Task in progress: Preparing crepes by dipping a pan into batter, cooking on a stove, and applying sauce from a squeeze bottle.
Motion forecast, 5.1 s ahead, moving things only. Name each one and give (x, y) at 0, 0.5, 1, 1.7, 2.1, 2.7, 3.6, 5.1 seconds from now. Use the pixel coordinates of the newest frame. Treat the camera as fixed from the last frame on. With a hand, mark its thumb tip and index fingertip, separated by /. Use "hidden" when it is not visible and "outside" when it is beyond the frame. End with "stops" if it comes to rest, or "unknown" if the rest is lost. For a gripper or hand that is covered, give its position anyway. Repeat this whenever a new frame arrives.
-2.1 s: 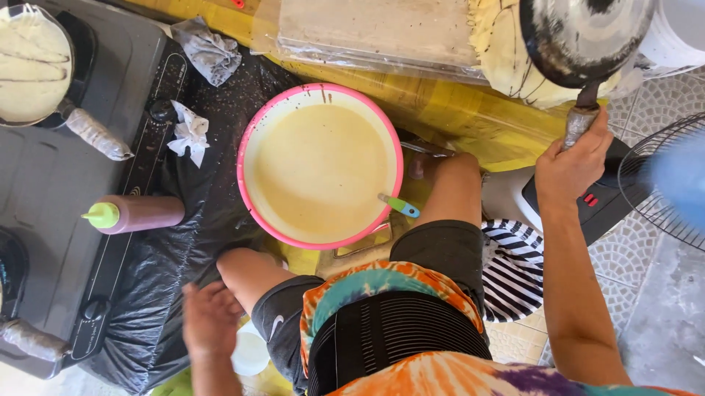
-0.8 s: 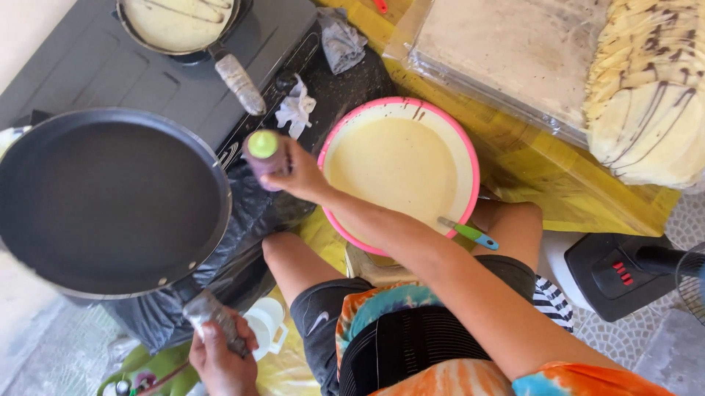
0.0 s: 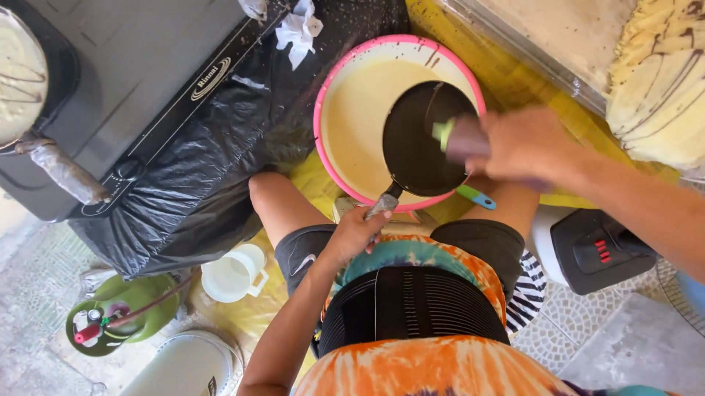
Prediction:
black crepe pan with wrapped handle: (430, 139) (423, 113) (14, 70) (368, 99) (374, 93) (386, 94) (416, 50) (399, 84)
sauce squeeze bottle with green cap: (485, 148) (520, 141) (239, 94) (228, 91) stops
ladle with green and blue handle: (474, 196) (474, 196) (474, 196) (454, 180) (510, 135) (470, 119) (476, 112) (521, 129)
left hand: (390, 213)/(382, 228) (382, 200)/(371, 225) (179, 245)/(199, 250) (343, 198)/(336, 219) (342, 182)/(324, 198) (358, 153)/(354, 177) (383, 154)/(391, 174) (366, 171)/(352, 190)
right hand: (465, 176)/(490, 138) (491, 143)/(517, 107) (239, 130)/(237, 72) (465, 188)/(469, 194) (549, 153)/(550, 154) (526, 159)/(519, 136) (537, 169)/(533, 141) (547, 187)/(560, 167)

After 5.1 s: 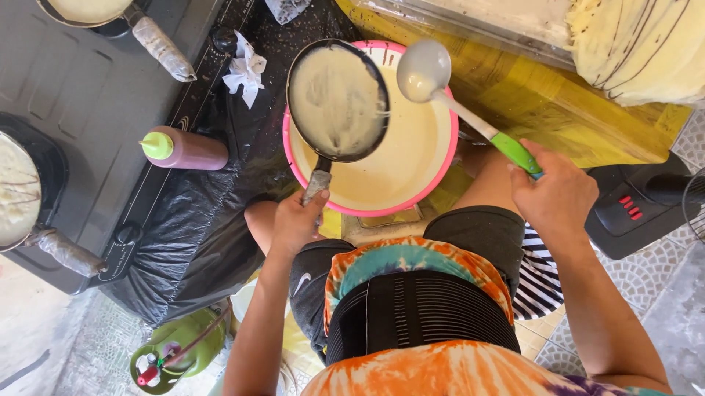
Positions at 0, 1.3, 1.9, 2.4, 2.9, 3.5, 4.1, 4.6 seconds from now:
black crepe pan with wrapped handle: (337, 101) (380, 123) (369, 118) (366, 112) (357, 124) (352, 84) (359, 130) (363, 136)
ladle with green and blue handle: (468, 116) (432, 186) stops
red spatula: hidden hidden hidden hidden outside outside (443, 44) (433, 58)
left hand: (327, 191)/(319, 212) (318, 214)/(293, 215) (316, 206)/(295, 210) (320, 195)/(297, 206) (333, 209)/(320, 218) (305, 195)/(320, 216) (305, 247)/(321, 276) (309, 258)/(323, 287)
right hand: (515, 166)/(526, 142) (441, 195)/(446, 179) (457, 179)/(465, 167) (477, 106)/(477, 107) outside (474, 38)/(456, 17) (471, 80)/(467, 57) (445, 95)/(445, 69)

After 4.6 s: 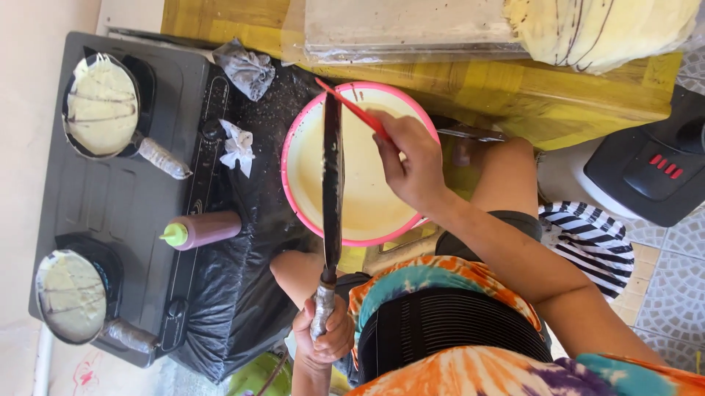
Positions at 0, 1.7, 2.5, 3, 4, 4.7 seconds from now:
black crepe pan with wrapped handle: (333, 181) (329, 184) (173, 111) (106, 101) (109, 122) (109, 122)
black crepe pan with wrapped handle: (101, 107) (101, 107) (70, 89) (374, 43) outside (41, 288)
red spatula: (355, 109) (551, 102) (83, 92) (436, 120) (640, 74) (165, 278)
crepe with chocolate stripes: (101, 107) (101, 107) (83, 85) (383, 45) (567, 15) (567, 15)
left hand: (308, 304)/(328, 328) (319, 263)/(331, 287) (215, 169)/(235, 179) (138, 149)/(160, 148) (333, 202)/(359, 199) (228, 326)/(228, 302)
right hand: (378, 135)/(368, 114) (534, 145)/(550, 147) (139, 126)/(129, 114) (448, 165)/(426, 142) (601, 119)/(638, 84) (225, 282)/(221, 285)

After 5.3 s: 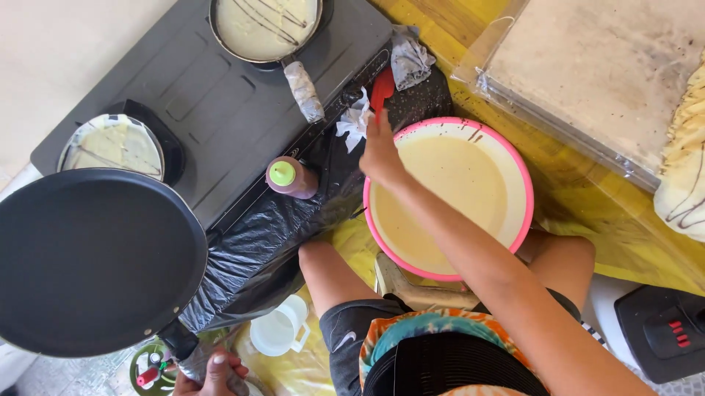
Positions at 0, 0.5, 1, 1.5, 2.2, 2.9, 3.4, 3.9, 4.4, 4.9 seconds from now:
black crepe pan with wrapped handle: (94, 262) (155, 234) (470, 205) (489, 207) (136, 226) (404, 182) (422, 177) (450, 182) (431, 178) (472, 150)
sauce squeeze bottle with green cap: (292, 177) (319, 171) (535, 262) (590, 239) (311, 181) (291, 185) stops
ladle with green and blue handle: (514, 273) (514, 273) (514, 273) (514, 273) (514, 273) (497, 258) (556, 228) (530, 221) (541, 194) (543, 226)
left hand: (218, 343)/(221, 350) (283, 332)/(266, 331) (427, 301)/(417, 294) (447, 305)/(435, 296) (264, 325)/(256, 323) (389, 279)/(367, 282) (386, 253)/(364, 256) (419, 239)/(407, 254) (410, 255)/(410, 263) (448, 243)/(438, 248)
right hand: (364, 155)/(369, 116) (299, 183)/(324, 150) (503, 278)/(518, 229) (545, 261)/(581, 224) (307, 210)/(316, 162) (515, 257)/(516, 262) (622, 261)/(608, 239) (588, 253)/(580, 228) (603, 237)/(590, 208) (610, 271)/(596, 244)

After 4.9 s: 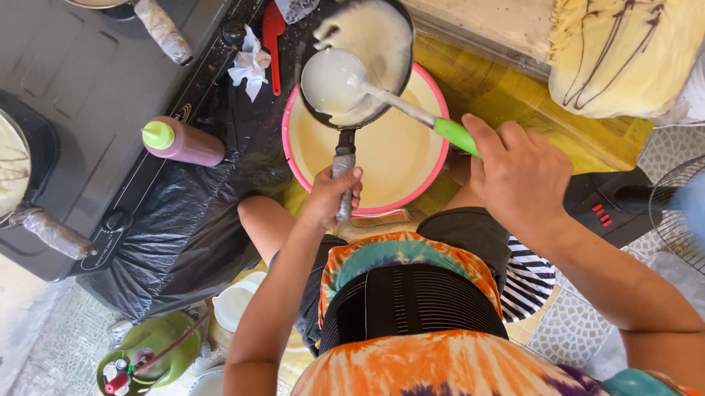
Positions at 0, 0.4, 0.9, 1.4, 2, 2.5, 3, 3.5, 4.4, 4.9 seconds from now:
black crepe pan with wrapped handle: (359, 64) (392, 113) (401, 96) (374, 81) (367, 101) (380, 98) (371, 102) (352, 113) outside outside
black crepe pan with wrapped handle: (12, 167) (12, 167) (12, 167) (12, 167) (12, 167) (12, 167) (12, 167) outside (310, 18) outside
ladle with green and blue handle: (402, 106) (423, 106) (462, 106) (493, 117) (456, 162) (430, 176) (440, 180) (451, 184) stops
crepe with chocolate stripes: (11, 167) (11, 167) (11, 167) (11, 167) (11, 167) (11, 167) (11, 167) outside (318, 27) outside
left hand: (362, 168)/(356, 177) (374, 186)/(362, 192) (382, 208)/(365, 206) (370, 194)/(358, 195) (332, 176)/(304, 194) (325, 180)/(312, 194) (331, 191)/(323, 195) (264, 161)/(263, 167) (47, 224)/(68, 214) unknown
right hand: (493, 149)/(472, 124) (483, 151)/(479, 125) (535, 167)/(527, 127) (564, 181)/(551, 147) (471, 189)/(464, 169) (447, 193)/(445, 190) (371, 195)/(364, 179) (32, 226)/(79, 229) (425, 119)/(384, 118) (672, 10)/outside

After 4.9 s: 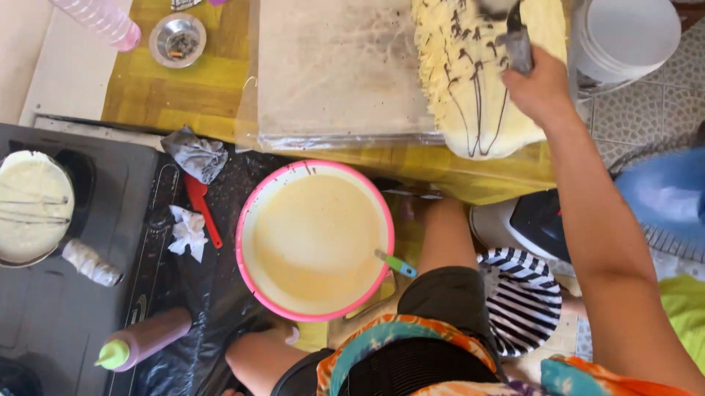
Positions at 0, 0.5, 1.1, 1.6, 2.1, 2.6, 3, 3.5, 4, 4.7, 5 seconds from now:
black crepe pan with wrapped handle: (501, 9) outside (44, 352) outside (186, 364) (290, 306) (267, 309) outside (167, 344) (253, 286) (253, 305)
sauce squeeze bottle with green cap: (145, 338) (145, 338) (145, 338) (143, 349) (318, 278) (389, 283) (385, 248) (153, 349) (141, 355) stops
ladle with green and blue handle: (394, 263) (394, 263) (394, 263) (394, 263) (394, 263) (394, 263) (394, 263) (394, 263) (413, 268) (376, 230) (361, 248)
crepe with chocolate stripes: (342, 100) (444, 5) hidden hidden hidden hidden hidden hidden hidden hidden hidden
right hand: (504, 76)/(513, 64) (518, 29)/outside (301, 278)/(296, 316) (159, 380)/(136, 324) (284, 302)/(291, 247) (369, 301)/(378, 259) (360, 266)/(380, 230) (176, 368)/(148, 330) (378, 261)/(382, 258) (432, 210)/(423, 204) (423, 234)/(410, 215)

